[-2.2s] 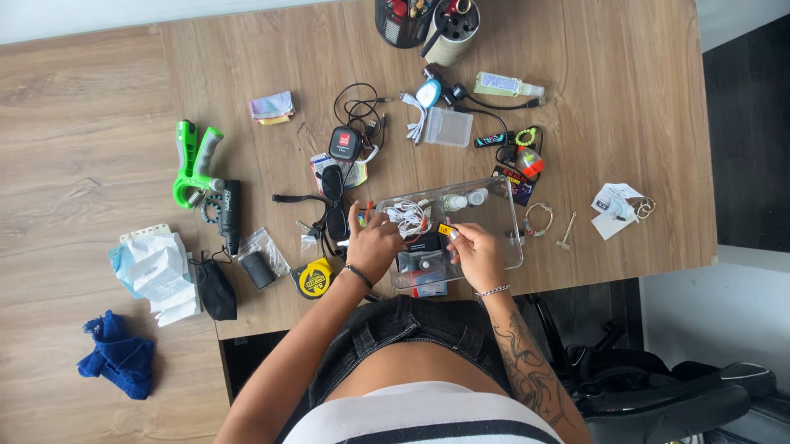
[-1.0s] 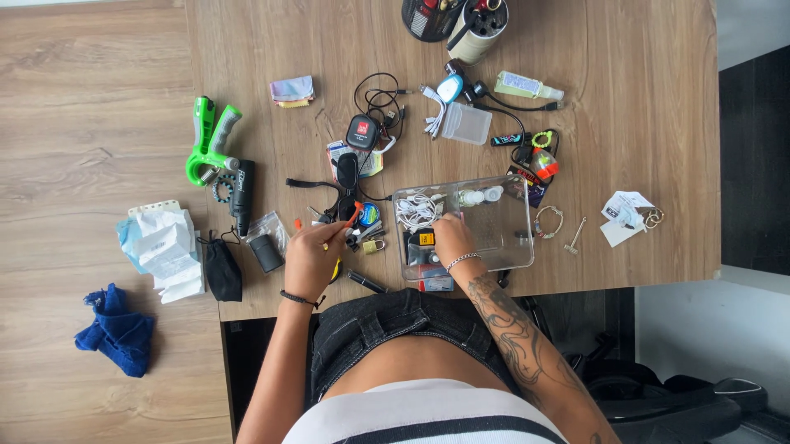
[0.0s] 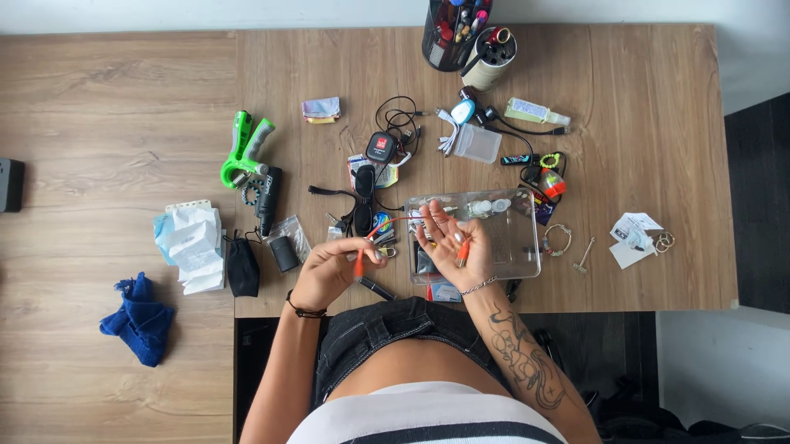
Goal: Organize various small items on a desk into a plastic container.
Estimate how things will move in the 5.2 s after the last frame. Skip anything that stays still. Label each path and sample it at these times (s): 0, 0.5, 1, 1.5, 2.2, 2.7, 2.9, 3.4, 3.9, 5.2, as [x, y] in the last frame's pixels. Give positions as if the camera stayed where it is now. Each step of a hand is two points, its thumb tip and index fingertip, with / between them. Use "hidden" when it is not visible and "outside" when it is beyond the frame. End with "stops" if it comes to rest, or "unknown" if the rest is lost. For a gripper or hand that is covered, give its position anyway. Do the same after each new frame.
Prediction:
short orange cable: [393, 221] [374, 253] [402, 267] [390, 265] [395, 265] [389, 264] [385, 261] [403, 256] [398, 250] [423, 207]
left hand: [356, 254]/[372, 250] [346, 225]/[363, 224] [398, 251]/[405, 241] [394, 260]/[393, 254] [394, 265]/[406, 258] [385, 248]/[396, 248] [387, 252]/[400, 256] [390, 249]/[399, 238] [382, 241]/[386, 234] [331, 241]/[331, 227]
right hand: [458, 219]/[447, 218] [451, 224]/[405, 223] [404, 245]/[403, 210] [398, 264]/[390, 257] [397, 280]/[393, 254] [399, 279]/[393, 244] [407, 260]/[392, 242] [407, 276]/[398, 234] [418, 252]/[411, 240] [441, 148]/[444, 141]

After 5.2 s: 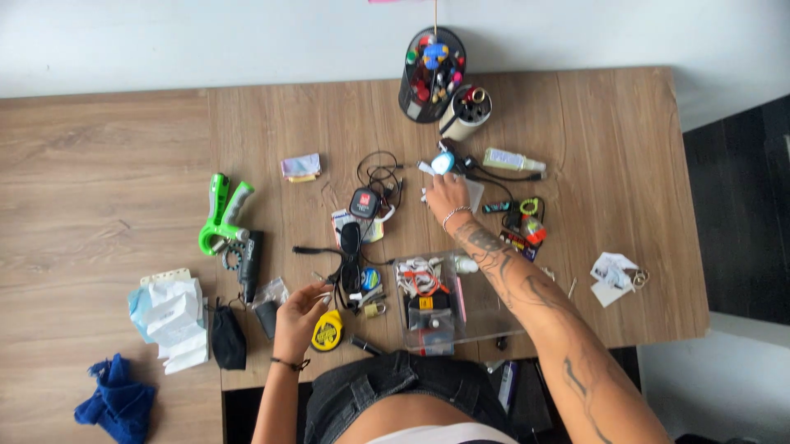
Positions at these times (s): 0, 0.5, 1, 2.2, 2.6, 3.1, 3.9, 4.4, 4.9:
small yellow and black card: [426, 302] [426, 302] [426, 302] [426, 302] [434, 288] [425, 268] stops
bundled white cable: [427, 180] [433, 189] [419, 258] stops
small metal USB stick: hidden [374, 278] [374, 278] hidden hidden [373, 277] [414, 278] [404, 270] hidden
left hand: [323, 301]/[323, 285] [329, 265]/[329, 253] [344, 281]/[345, 269] [379, 301]/[378, 291] [378, 282]/[378, 284] [373, 292]/[372, 281] [407, 285]/[399, 262] [347, 291]/[343, 273] [372, 286]/[365, 280]
right hand: [429, 193]/[431, 187] [444, 199]/[444, 190] [434, 263]/[425, 258] [431, 277]/[425, 269] [445, 300]/[443, 287] [431, 279]/[425, 273] [421, 277]/[417, 271] [406, 264]/[404, 263] [401, 266]/[410, 267]

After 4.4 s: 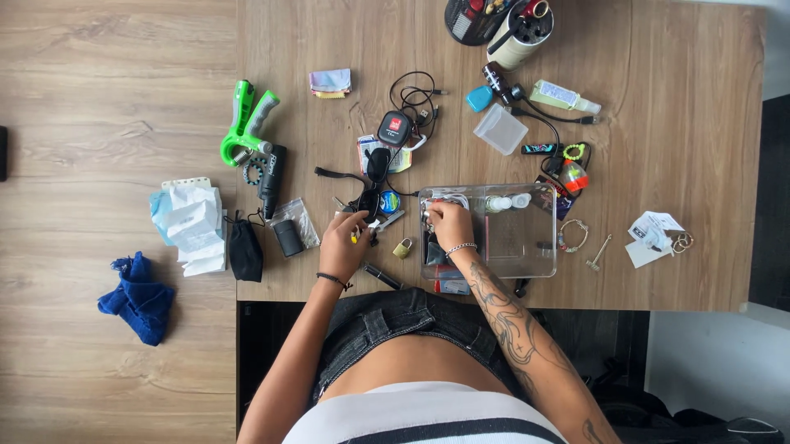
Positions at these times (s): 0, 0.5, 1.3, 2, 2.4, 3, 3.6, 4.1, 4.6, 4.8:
brass padlock: [402, 248] [402, 248] [402, 248] [402, 248] [402, 248] [411, 247] [434, 245] [444, 220] stops
silver nail clipper: [391, 220] [391, 220] [443, 211] [444, 213] hidden hidden hidden hidden hidden hidden
small silver adapter: [374, 224] hidden hidden hidden [416, 234] hidden hidden hidden hidden hidden
left hand: [369, 231]/[367, 211] [393, 230]/[386, 223] [432, 224]/[434, 213] [385, 238]/[391, 239] [413, 245]/[411, 230] [407, 264]/[407, 245] [429, 259]/[435, 232] [344, 241]/[337, 221] [341, 231]/[344, 208] [345, 229]/[341, 215]
right hand: [431, 211]/[428, 210] [425, 214]/[434, 216] [441, 217]/[439, 204] [448, 223]/[451, 205] [448, 235]/[448, 222] [475, 226]/[476, 231] [437, 239]/[434, 226] [443, 219]/[438, 212] [446, 222]/[445, 212] [447, 224]/[446, 212]

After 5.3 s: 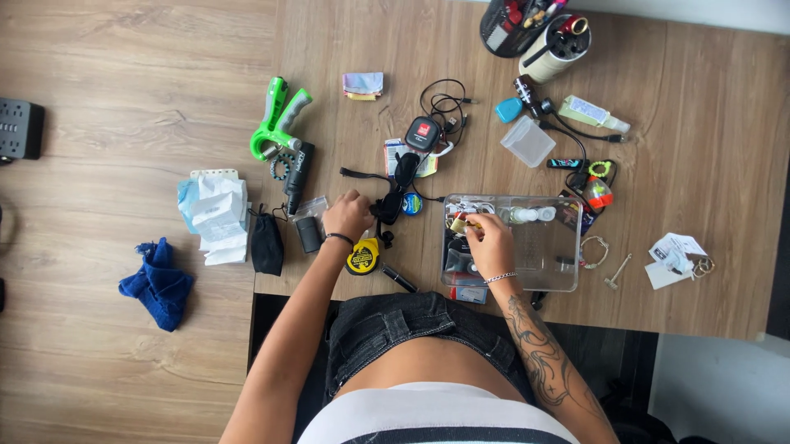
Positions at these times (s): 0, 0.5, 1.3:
small black-headed key: [416, 208] [465, 209] hidden
left hand: [367, 211]/[366, 209] [450, 215]/[451, 203] [400, 196]/[398, 191]
right hand: [468, 229]/[470, 217] [475, 229]/[475, 207] [477, 216]/[475, 206]

